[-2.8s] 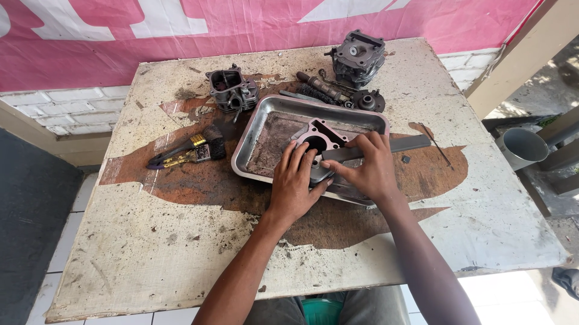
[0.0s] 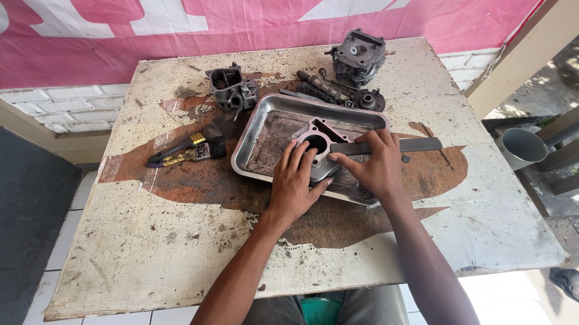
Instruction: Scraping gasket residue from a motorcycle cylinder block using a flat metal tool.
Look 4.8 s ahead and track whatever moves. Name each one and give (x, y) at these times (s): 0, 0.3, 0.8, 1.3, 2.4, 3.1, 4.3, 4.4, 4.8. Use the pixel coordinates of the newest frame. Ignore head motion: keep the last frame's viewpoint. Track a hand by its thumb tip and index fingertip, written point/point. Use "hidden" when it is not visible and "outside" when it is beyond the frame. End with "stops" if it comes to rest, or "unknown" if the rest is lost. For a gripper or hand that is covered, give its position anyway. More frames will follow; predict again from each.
flat gray metal scraper blade: (386, 146) (369, 149) (368, 150) (370, 151) (368, 150) (378, 147) (381, 146) (375, 147) (380, 146)
right hand: (332, 159)/(357, 143) (321, 169)/(342, 150) (320, 169)/(341, 151) (321, 167)/(343, 151) (320, 170)/(341, 152) (330, 162)/(351, 146) (331, 159)/(354, 143) (326, 164)/(348, 147) (332, 160)/(354, 144)

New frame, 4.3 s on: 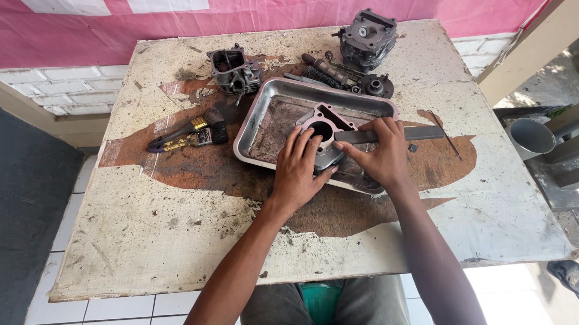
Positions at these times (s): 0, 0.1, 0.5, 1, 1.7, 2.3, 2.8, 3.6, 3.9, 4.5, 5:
right hand: (337, 147)/(361, 131) (331, 153)/(354, 135) (337, 148)/(361, 132) (338, 148)/(363, 131) (327, 159)/(352, 138) (327, 158)/(348, 137) (326, 156)/(349, 137) (331, 151)/(354, 133) (336, 147)/(356, 134) (341, 146)/(358, 130) (343, 149)/(356, 129)

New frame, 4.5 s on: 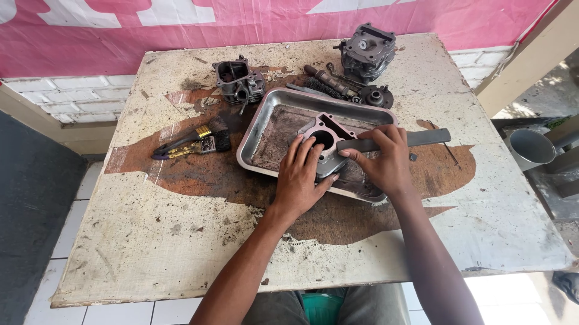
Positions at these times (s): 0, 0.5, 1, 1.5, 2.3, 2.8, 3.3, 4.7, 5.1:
flat gray metal scraper blade: (394, 141) (392, 141) (389, 142) (387, 143) (383, 146) (383, 146) (380, 147) stops
right hand: (342, 154)/(359, 138) (344, 157)/(357, 138) (342, 159)/(353, 140) (340, 159)/(354, 140) (335, 162)/(351, 144) (336, 161)/(352, 144) (334, 163)/(349, 145) stops

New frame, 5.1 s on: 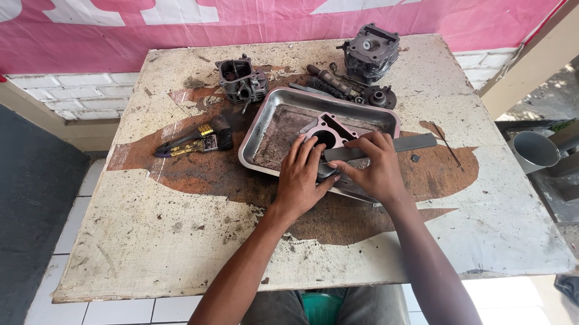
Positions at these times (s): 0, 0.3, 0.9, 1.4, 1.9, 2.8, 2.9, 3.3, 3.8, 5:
flat gray metal scraper blade: (380, 148) (392, 145) (382, 148) (382, 148) (379, 149) (391, 147) (380, 150) (383, 149) (381, 150) (393, 146)
right hand: (332, 165)/(347, 147) (341, 157)/(357, 141) (334, 163)/(349, 145) (334, 165)/(349, 146) (332, 164)/(347, 147) (340, 160)/(356, 144) (333, 164)/(348, 147) (335, 163)/(351, 146) (334, 164)/(350, 147) (342, 158)/(359, 142)

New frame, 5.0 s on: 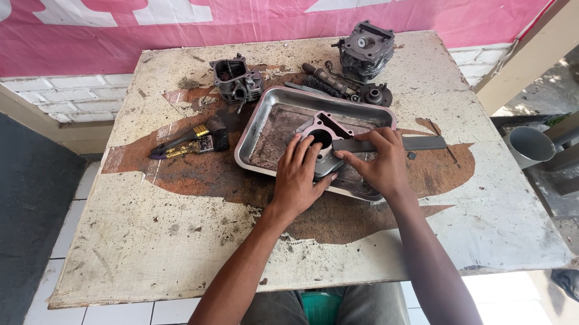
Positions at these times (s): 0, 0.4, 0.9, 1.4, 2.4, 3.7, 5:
flat gray metal scraper blade: (389, 144) (385, 134) (366, 123) (378, 125) (369, 128) (379, 126) (369, 128)
right hand: (338, 157)/(355, 141) (344, 137)/(354, 136) (338, 125)/(350, 134) (354, 125)/(358, 120) (344, 131)/(343, 127) (351, 128)/(350, 126) (343, 133)/(343, 130)

